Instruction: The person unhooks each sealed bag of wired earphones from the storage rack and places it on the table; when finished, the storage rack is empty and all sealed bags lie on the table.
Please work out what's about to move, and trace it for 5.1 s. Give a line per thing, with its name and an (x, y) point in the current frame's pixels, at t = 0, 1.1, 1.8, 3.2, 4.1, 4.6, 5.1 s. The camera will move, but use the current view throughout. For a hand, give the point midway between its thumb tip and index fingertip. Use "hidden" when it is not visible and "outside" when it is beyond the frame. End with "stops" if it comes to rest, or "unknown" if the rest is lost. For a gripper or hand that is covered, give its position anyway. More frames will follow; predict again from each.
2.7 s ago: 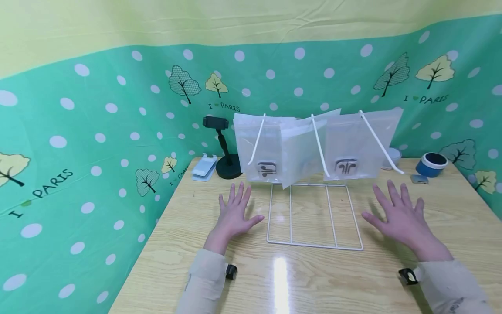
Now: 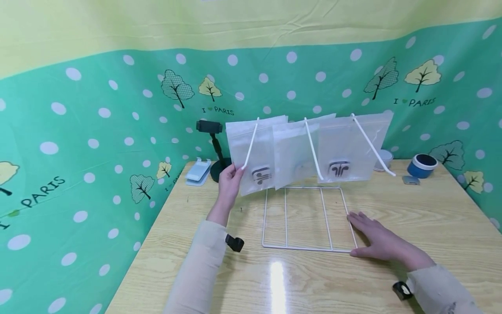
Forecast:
sealed bag with black earphones: (255, 156) (252, 178) (248, 195) (191, 190) (226, 218) (237, 220) (240, 220)
left hand: (241, 166) (232, 188) (223, 205) (170, 202) (204, 212) (214, 208) (214, 210)

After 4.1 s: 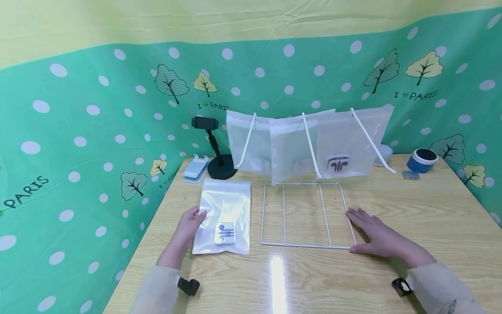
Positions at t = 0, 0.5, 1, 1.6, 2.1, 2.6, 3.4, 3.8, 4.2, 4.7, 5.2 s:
sealed bag with black earphones: (224, 216) (234, 219) (237, 219) (242, 228) stops
sealed bag with light blue earphones: (249, 145) (249, 145) (249, 145) (249, 145) (249, 145) (249, 145) (254, 152) (257, 156) (262, 163) (256, 173) (253, 188)
left hand: (202, 211) (211, 206) (212, 208) (216, 187) (227, 160) (231, 152) (237, 163) (232, 160) (222, 160) (215, 171) (208, 185)

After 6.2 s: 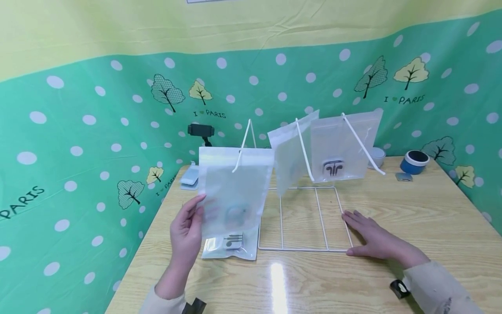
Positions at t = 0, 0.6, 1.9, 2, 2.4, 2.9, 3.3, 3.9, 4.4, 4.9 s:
sealed bag with light blue earphones: (235, 192) (233, 205) (165, 203) (166, 207) (175, 221) (182, 226) stops
left hand: (198, 205) (192, 220) (127, 208) (131, 209) (147, 216) (156, 222) (160, 220) (164, 216) (216, 214) (259, 235)

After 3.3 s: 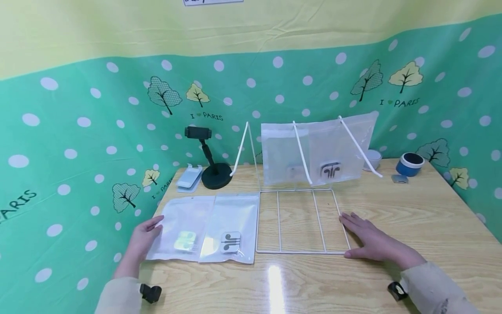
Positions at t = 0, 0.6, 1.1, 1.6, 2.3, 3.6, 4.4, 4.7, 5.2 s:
left hand: (156, 224) (160, 220) (214, 217) (257, 237) unknown

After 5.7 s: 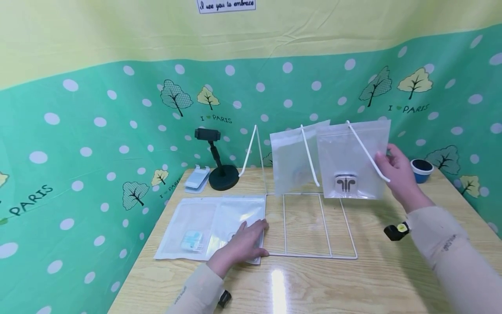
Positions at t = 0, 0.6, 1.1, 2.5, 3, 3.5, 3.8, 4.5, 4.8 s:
sealed bag with black earphones: (353, 160) (358, 171) (363, 182) (399, 216) (451, 203) (429, 213) (407, 214) (384, 217) (383, 221)
right hand: (377, 149) (384, 156) (390, 167) (428, 200) (487, 186) (460, 201) (431, 199) (404, 198) (401, 202)

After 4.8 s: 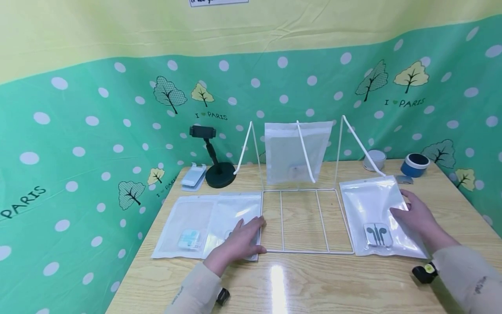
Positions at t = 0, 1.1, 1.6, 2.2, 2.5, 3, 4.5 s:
sealed bag with black earphones: (380, 217) (376, 224) (359, 220) stops
sealed bag with pale pink earphones: (296, 153) (296, 153) (296, 153) (296, 153) (296, 153) (298, 153) (309, 180)
right hand: (397, 197) (402, 211) (364, 178) (328, 150) (319, 147) (320, 146) (337, 164)

